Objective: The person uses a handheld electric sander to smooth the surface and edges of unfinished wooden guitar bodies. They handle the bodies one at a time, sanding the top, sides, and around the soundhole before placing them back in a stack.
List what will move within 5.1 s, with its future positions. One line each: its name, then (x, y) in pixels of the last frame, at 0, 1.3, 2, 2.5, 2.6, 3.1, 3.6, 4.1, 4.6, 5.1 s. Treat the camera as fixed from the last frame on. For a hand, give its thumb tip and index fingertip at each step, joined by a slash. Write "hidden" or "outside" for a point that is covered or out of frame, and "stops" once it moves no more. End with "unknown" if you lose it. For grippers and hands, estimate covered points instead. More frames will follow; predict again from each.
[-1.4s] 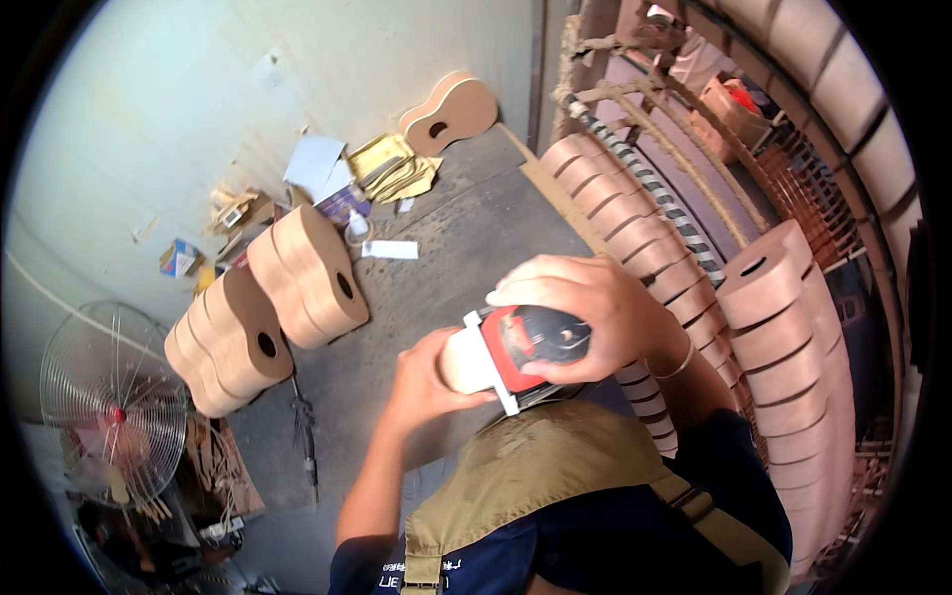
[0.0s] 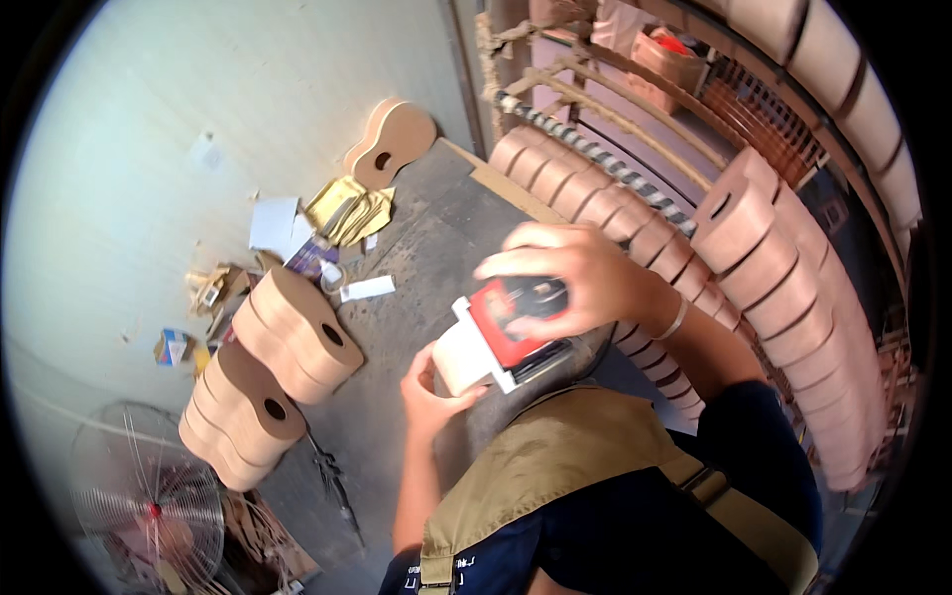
red and black electric sander: (513, 323) (505, 342) (477, 353) (485, 346) (475, 355) (474, 352) (468, 345) (472, 351) (456, 374) (492, 344)
unfinished wooden guitar body: (463, 361) (455, 377) (443, 390) (444, 392) (444, 396) (429, 406) (437, 391) (444, 389) (426, 405) (422, 406)
left hand: (481, 388)/(446, 341) (473, 401)/(432, 355) (463, 409)/(410, 374) (462, 417)/(406, 387) (464, 417)/(408, 388) (442, 435)/(382, 415) (462, 415)/(400, 389) (464, 414)/(405, 385) (442, 430)/(381, 406) (420, 445)/(365, 423)
right hand: (521, 325)/(492, 275) (512, 348)/(484, 315) (492, 367)/(456, 337) (495, 364)/(453, 333) (489, 368)/(447, 339) (488, 363)/(455, 331) (478, 358)/(442, 330) (484, 366)/(449, 338) (471, 385)/(431, 359) (505, 363)/(482, 319)

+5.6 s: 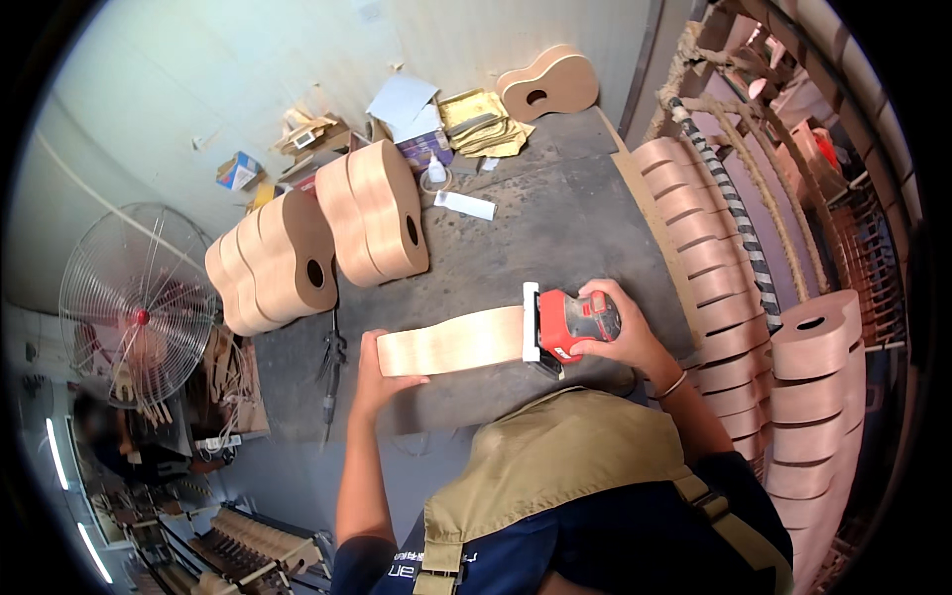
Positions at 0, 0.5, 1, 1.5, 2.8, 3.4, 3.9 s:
red and black electric sander: (571, 323) (597, 341) (664, 374) (607, 285) (567, 260) (579, 252) (557, 262)
unfinished wooden guitar body: (455, 342) (457, 341) (525, 282) (545, 316) (547, 321) (557, 309) (550, 320)
left hand: (428, 381)/(390, 339) (478, 365)/(453, 299) (498, 315)/(481, 244) (552, 369)/(541, 321) (561, 364)/(567, 344) (555, 372)/(561, 341) (554, 370)/(560, 337)
right hand: (571, 349)/(580, 296) (601, 349)/(623, 315) (662, 382)/(694, 357) (603, 298)/(626, 257) (558, 256)/(552, 204) (573, 233)/(564, 223) (545, 262)/(532, 209)

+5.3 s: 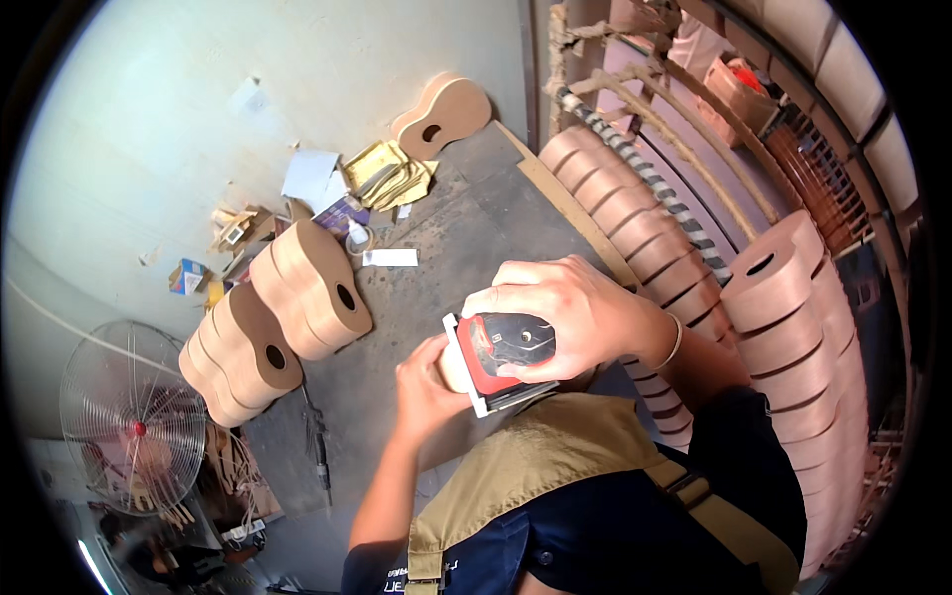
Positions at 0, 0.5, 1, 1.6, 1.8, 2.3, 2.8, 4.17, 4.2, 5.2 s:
red and black electric sander: (503, 353) (451, 372) (488, 364) (433, 392) (422, 408) (396, 397) (382, 400) (390, 412) (397, 408) (424, 392)
unfinished wooden guitar body: (454, 369) (423, 382) (424, 391) (385, 412) (378, 411) (365, 413) (359, 418) (365, 426) (364, 425) (386, 409)
left hand: (482, 387)/(456, 338) (444, 402)/(417, 355) (421, 421)/(396, 377) (409, 429)/(371, 391) (396, 432)/(354, 394) (389, 433)/(339, 399) (382, 437)/(332, 407) (388, 446)/(334, 422) (384, 448)/(331, 424) (407, 432)/(349, 404)
right hand: (520, 358)/(482, 306) (462, 379)/(423, 336) (506, 378)/(478, 327) (452, 406)/(427, 366) (438, 415)/(407, 385) (409, 410)/(375, 377) (390, 417)/(360, 380) (408, 418)/(363, 395) (411, 418)/(368, 394) (435, 399)/(395, 377)

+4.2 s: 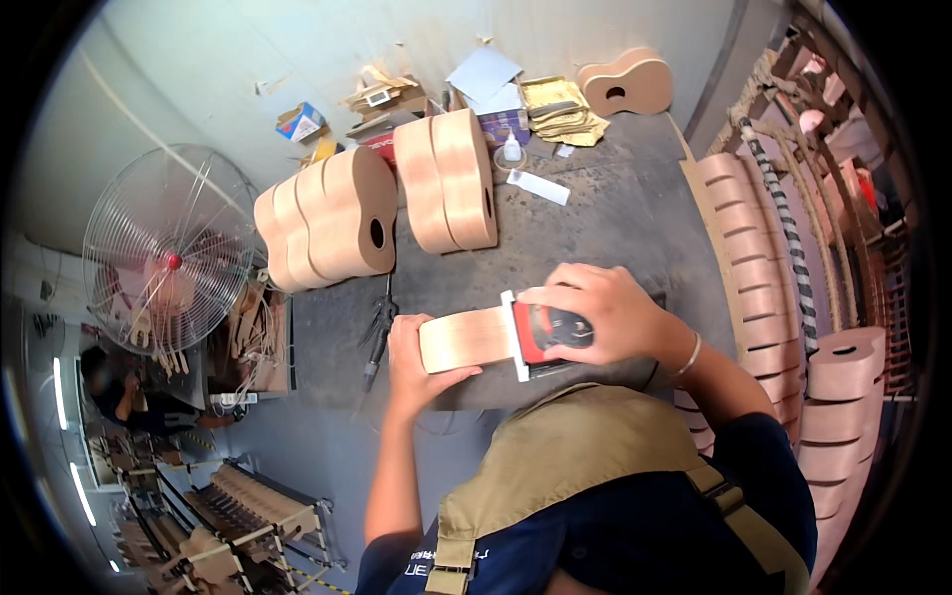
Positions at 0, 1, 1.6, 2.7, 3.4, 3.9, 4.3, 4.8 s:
red and black electric sander: (547, 332) (573, 326) (551, 318) (636, 336) (677, 321) (633, 305) (574, 253) (553, 274)
unfinished wooden guitar body: (470, 339) (506, 330) (477, 336) (483, 324) (522, 324) (566, 317) (586, 324) (589, 324)
left hand: (479, 371)/(432, 326) (515, 363)/(472, 310) (501, 364)/(457, 311) (459, 364)/(408, 326) (474, 388)/(431, 339) (530, 355)/(526, 356) (542, 350)/(542, 353) (540, 352)/(541, 357)
right hand: (552, 347)/(526, 304) (578, 338)/(553, 300) (557, 336)/(545, 288) (628, 348)/(620, 312) (681, 326)/(696, 286) (630, 312)/(643, 271) (563, 244)/(573, 215) (549, 256)/(552, 229)

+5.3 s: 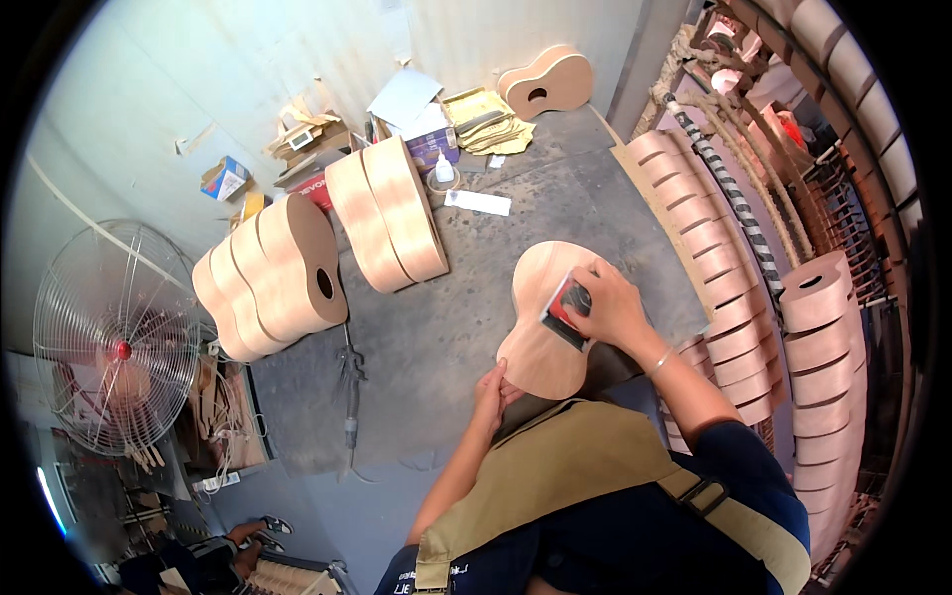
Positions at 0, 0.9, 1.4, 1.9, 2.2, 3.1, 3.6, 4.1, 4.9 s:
red and black electric sander: (568, 308) (495, 336) (499, 368) (556, 383) (606, 311) (629, 302) (599, 288) (579, 281) (666, 272)
unfinished wooden guitar body: (549, 320) (558, 306) (562, 301) (559, 303) (553, 305) (539, 336) (529, 342) (496, 376) (546, 312)
left hand: (501, 361)/(512, 370) (496, 364)/(504, 354) (503, 361)/(511, 351) (495, 362)/(515, 360) (486, 353)/(512, 357) (562, 355)/(506, 317) (535, 378)/(482, 347) (489, 452)/(443, 417) (561, 317)/(507, 263)
right hand: (571, 296)/(575, 267) (496, 332)/(499, 307) (500, 372)/(497, 346) (559, 392)/(560, 368) (607, 312)/(618, 282) (635, 325)/(654, 266) (603, 299)/(614, 249) (581, 273)/(582, 240) (664, 287)/(692, 242)

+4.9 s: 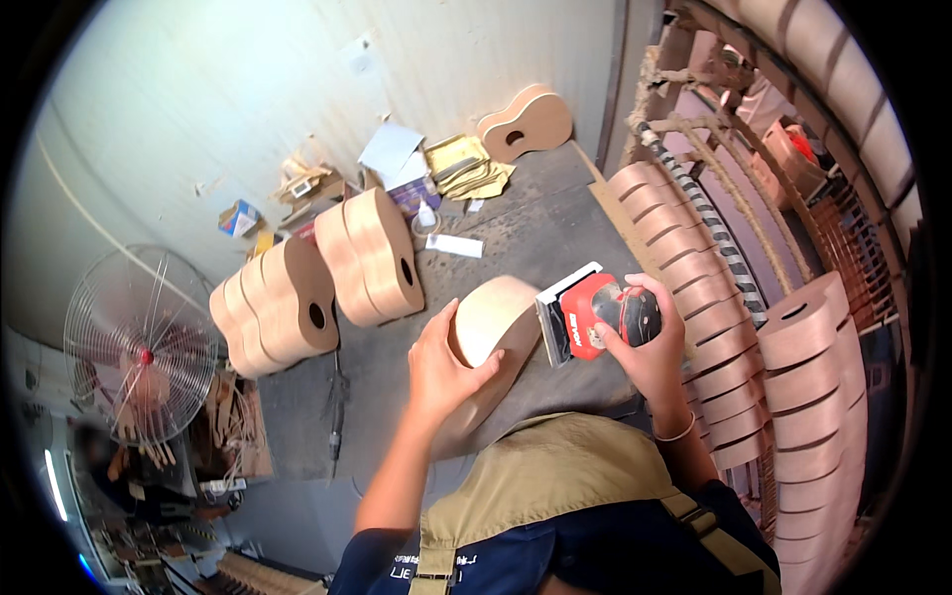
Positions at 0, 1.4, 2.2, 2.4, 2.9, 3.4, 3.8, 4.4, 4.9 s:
red and black electric sander: (598, 314) (555, 332) (540, 334) (541, 348) (585, 345) (595, 349) (571, 353) (599, 377) (601, 395)
unfinished wooden guitar body: (485, 351) (466, 367) (443, 395) (434, 402) (443, 402) (436, 389) (379, 428) (320, 373) (313, 285)
left hand: (497, 356)/(452, 306) (484, 387)/(423, 347) (440, 432)/(378, 406) (428, 450)/(369, 421) (428, 424)/(387, 369) (447, 392)/(382, 404) (400, 440)/(361, 457) (338, 386)/(286, 382) (328, 285)/(286, 280)
right hand: (598, 329)/(627, 282) (562, 330)/(582, 292) (543, 324)/(558, 299) (543, 333)/(554, 314) (589, 341)/(599, 313) (598, 343)/(606, 313) (572, 349)/(577, 318) (601, 376)/(616, 345) (606, 398)/(627, 366)

